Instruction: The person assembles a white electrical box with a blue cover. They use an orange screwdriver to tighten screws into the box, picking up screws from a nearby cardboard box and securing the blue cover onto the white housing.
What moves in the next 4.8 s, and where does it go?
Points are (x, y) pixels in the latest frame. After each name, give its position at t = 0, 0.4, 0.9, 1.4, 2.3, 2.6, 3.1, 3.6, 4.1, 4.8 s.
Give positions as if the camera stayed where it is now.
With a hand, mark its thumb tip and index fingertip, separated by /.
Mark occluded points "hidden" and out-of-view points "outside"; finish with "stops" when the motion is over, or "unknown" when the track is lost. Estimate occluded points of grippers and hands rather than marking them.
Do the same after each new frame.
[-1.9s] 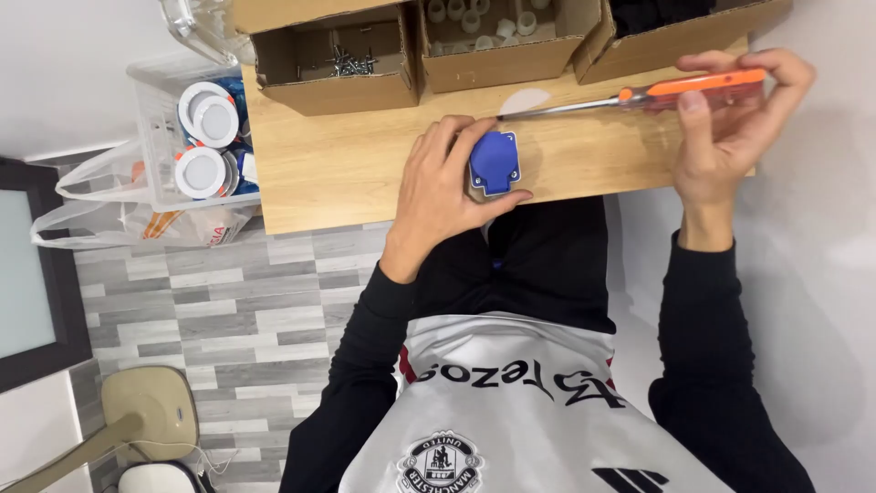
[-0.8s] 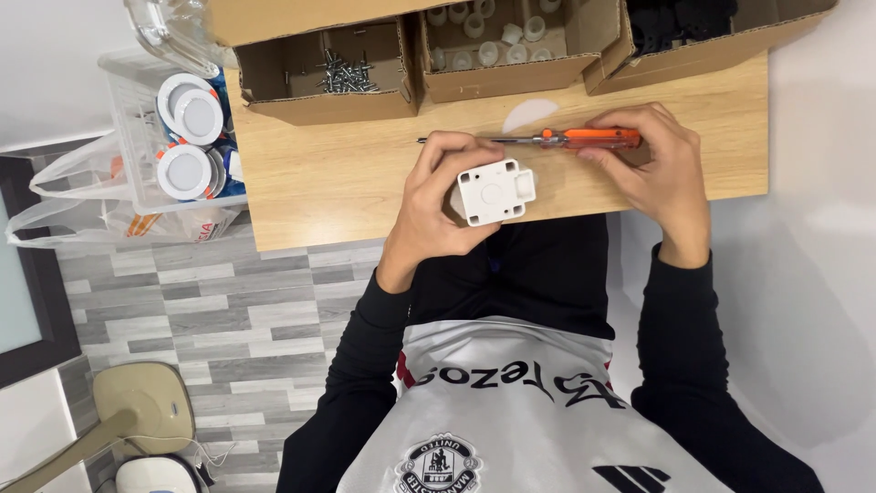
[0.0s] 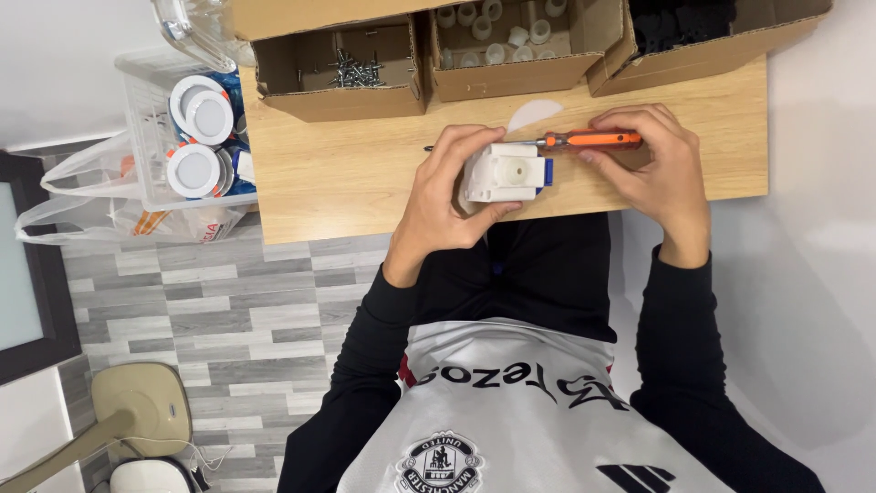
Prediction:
orange screwdriver: (550, 141) (550, 141) (550, 140) (597, 131) stops
assembled white box with blue cover: (506, 173) (506, 175) (509, 178) (510, 177) (525, 168) (523, 173) (531, 169) (528, 172) (531, 175) (520, 177)
left hand: (520, 202)/(499, 132) (515, 203)/(497, 143) (518, 206)/(495, 152) (518, 205)/(499, 161) (523, 214)/(502, 134) (520, 212)/(502, 134) (525, 216)/(504, 127) (524, 218)/(508, 130) (518, 207)/(512, 137) (517, 229)/(506, 135)
right hand: (578, 149)/(596, 128) (579, 150)/(597, 131) (586, 146)/(600, 131) (524, 199)/(523, 126) (539, 189)/(548, 116) (532, 207)/(542, 134) (535, 199)/(545, 125) (531, 198)/(541, 122) (533, 198)/(536, 133) (530, 215)/(543, 128)

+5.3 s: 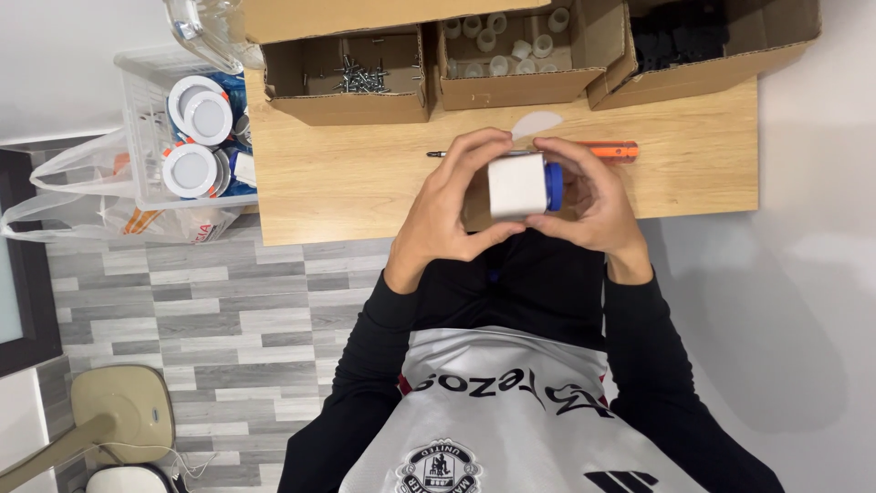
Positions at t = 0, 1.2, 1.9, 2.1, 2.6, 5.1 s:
assembled white box with blue cover: (524, 186) (517, 183) (214, 168) (132, 149) (247, 158) hidden
left hand: (526, 229)/(514, 145) (509, 207)/(516, 156) (252, 185)/(170, 153) (140, 140)/(96, 129) (287, 154)/(257, 143) (496, 223)/(490, 179)
right hand: (526, 222)/(542, 137) (517, 216)/(533, 147) (529, 197)/(527, 156) (524, 188)/(520, 155) (518, 177)/(517, 157) (652, 21)/(640, 24)

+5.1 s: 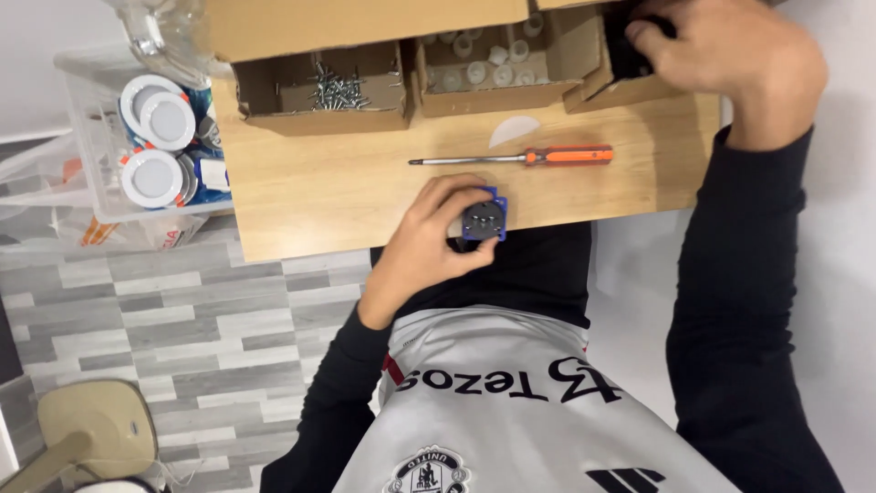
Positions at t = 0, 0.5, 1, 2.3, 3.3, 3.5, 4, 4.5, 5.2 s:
blue socket cover: (482, 218) (488, 215) (486, 207) (490, 200) (490, 201) (492, 202) (492, 202) (491, 205) (493, 212)
left hand: (495, 237)/(489, 195) (501, 233)/(492, 192) (504, 229)/(479, 172) (480, 212)/(490, 213) (481, 212)/(489, 216) (480, 212)/(488, 214) (471, 213)/(482, 216) (474, 220)/(482, 224) (501, 229)/(489, 178)

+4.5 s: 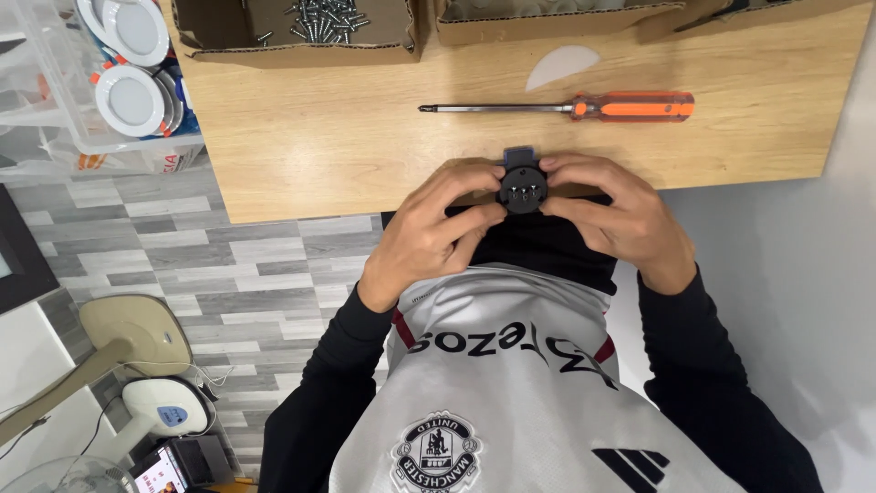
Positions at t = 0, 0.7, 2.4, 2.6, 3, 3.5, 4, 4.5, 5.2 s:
blue socket cover: (521, 186) (523, 192) (483, 180) (471, 190) (453, 204) (478, 230) (514, 245) stops
black gasket: (520, 178) (521, 187) (485, 175) (471, 183) (456, 198) (498, 224) hidden hidden hidden
white plastic housing: hidden hidden hidden hidden (607, 184) (524, 211) (541, 224) (541, 226) (514, 196)
left hand: (498, 207)/(507, 212) (530, 212)/(522, 153) (505, 203)/(483, 140) (493, 211)/(473, 143) (478, 237)/(437, 153) (500, 260)/(473, 186) (521, 261)/(522, 219) (520, 255)/(527, 220) (529, 267)/(505, 151)

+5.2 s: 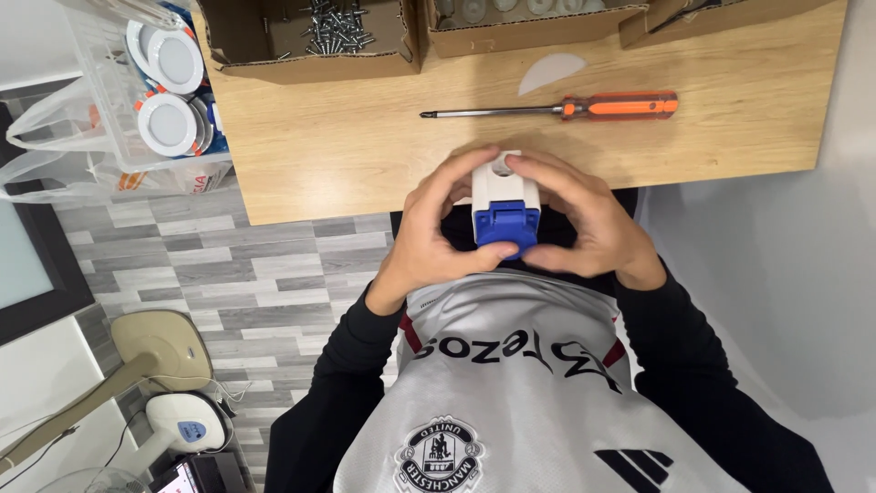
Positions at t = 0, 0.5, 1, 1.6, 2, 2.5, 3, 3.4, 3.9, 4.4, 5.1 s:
blue socket cover: (506, 229) (510, 222) (488, 217) (440, 189) (441, 184) (453, 193) (467, 195) (468, 200) (471, 207) (491, 220) (495, 239)
white plastic housing: (505, 183) (507, 181) (489, 170) (456, 151) (458, 148) (465, 155) (472, 158) (472, 162) (474, 171) (494, 183) (502, 202)
small white plastic plug: hidden hidden hidden hidden hidden (592, 93) (544, 165) (519, 173) (518, 178) (520, 182) (534, 201)
left hand: (521, 250)/(494, 141) (525, 239)/(502, 148) (502, 223)/(465, 133) (453, 188)/(448, 121) (454, 189)/(452, 116) (463, 197)/(467, 129) (481, 211)/(477, 130) (485, 220)/(482, 134) (489, 230)/(490, 144) (504, 243)/(502, 152) (497, 254)/(511, 175)
right hand: (523, 266)/(512, 163) (519, 239)/(514, 158) (549, 172)/(540, 89) outside/(525, 28) outside/(536, 13) (561, 111)/(598, 82) (536, 181)/(547, 150) (521, 181)/(524, 165) (519, 182)/(518, 172) (521, 183)/(520, 169) (532, 230)/(538, 184)

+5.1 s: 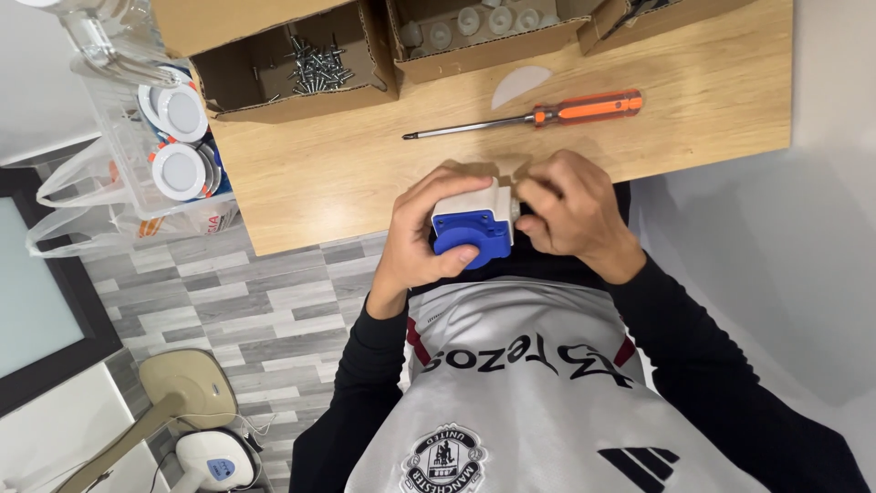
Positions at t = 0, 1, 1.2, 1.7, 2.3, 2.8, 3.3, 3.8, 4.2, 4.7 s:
orange screwdriver: (535, 116) (535, 122) (533, 121) (584, 115) (366, 38) (404, 43) (644, 77) (639, 128) (640, 133) (674, 142)
blue socket cover: (472, 238) (482, 200) (491, 201) (480, 197) (460, 184) stops
white plastic housing: (475, 203) (487, 172) (477, 187) (466, 198) (451, 184) stops
small metal screw: hidden hidden hidden hidden hidden (256, 64) (400, 112) (400, 175) (419, 177) (496, 190)
left hand: (483, 255)/(489, 179) (513, 224)/(487, 156) (520, 233)/(495, 166) (521, 233)/(494, 162) (511, 200)/(490, 150) (504, 213)/(474, 151) (367, 178)/(340, 147) (400, 183)/(392, 172) (404, 182)/(407, 174) (507, 214)/(493, 180)
right hand: (516, 230)/(519, 186) (570, 132)/(590, 97) (567, 124)/(579, 105) (656, 117)/(667, 85) (388, 63)/(389, 47) (466, 44)/outside (814, 104)/(747, 35) (812, 143)/(733, 102) (795, 126)/(729, 67) (800, 100)/(723, 66)

